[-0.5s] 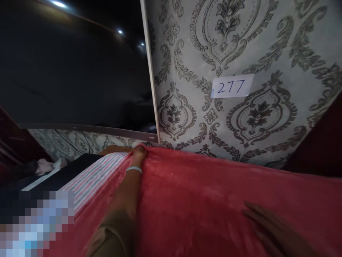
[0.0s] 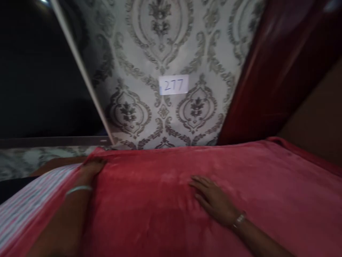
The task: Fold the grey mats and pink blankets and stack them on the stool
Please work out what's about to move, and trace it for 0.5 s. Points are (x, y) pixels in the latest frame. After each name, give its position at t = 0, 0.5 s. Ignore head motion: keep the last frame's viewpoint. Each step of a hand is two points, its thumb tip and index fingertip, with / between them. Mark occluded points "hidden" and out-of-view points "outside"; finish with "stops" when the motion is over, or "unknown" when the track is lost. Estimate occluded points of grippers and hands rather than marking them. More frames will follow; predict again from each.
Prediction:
pink fleece blanket: (210, 201) (222, 216)

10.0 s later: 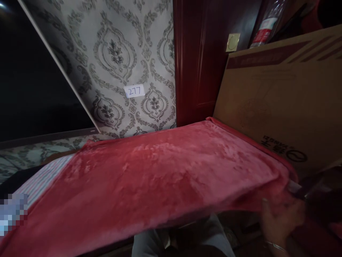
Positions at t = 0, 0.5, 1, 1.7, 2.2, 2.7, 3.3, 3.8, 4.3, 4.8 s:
pink fleece blanket: hidden (156, 172) (154, 170) (174, 170) (177, 169) (174, 172) (172, 176) (175, 174) stops

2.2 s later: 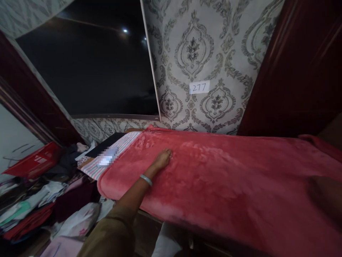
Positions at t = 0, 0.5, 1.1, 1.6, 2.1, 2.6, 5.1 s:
pink fleece blanket: (222, 178) (219, 180) (214, 182) (219, 182) (221, 180) (220, 181) (198, 179)
left hand: (169, 156)/(170, 159) (165, 154)/(165, 157) (165, 149)/(165, 152) (165, 155)/(167, 157) (153, 158)/(154, 161) (145, 152)/(146, 154) unknown

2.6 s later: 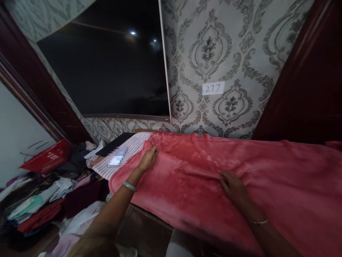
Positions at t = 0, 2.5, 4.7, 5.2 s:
pink fleece blanket: (232, 187) (212, 185) (260, 182) (250, 180)
right hand: (220, 178)/(216, 175) outside (295, 161)/(288, 160) (257, 220)/(249, 197)

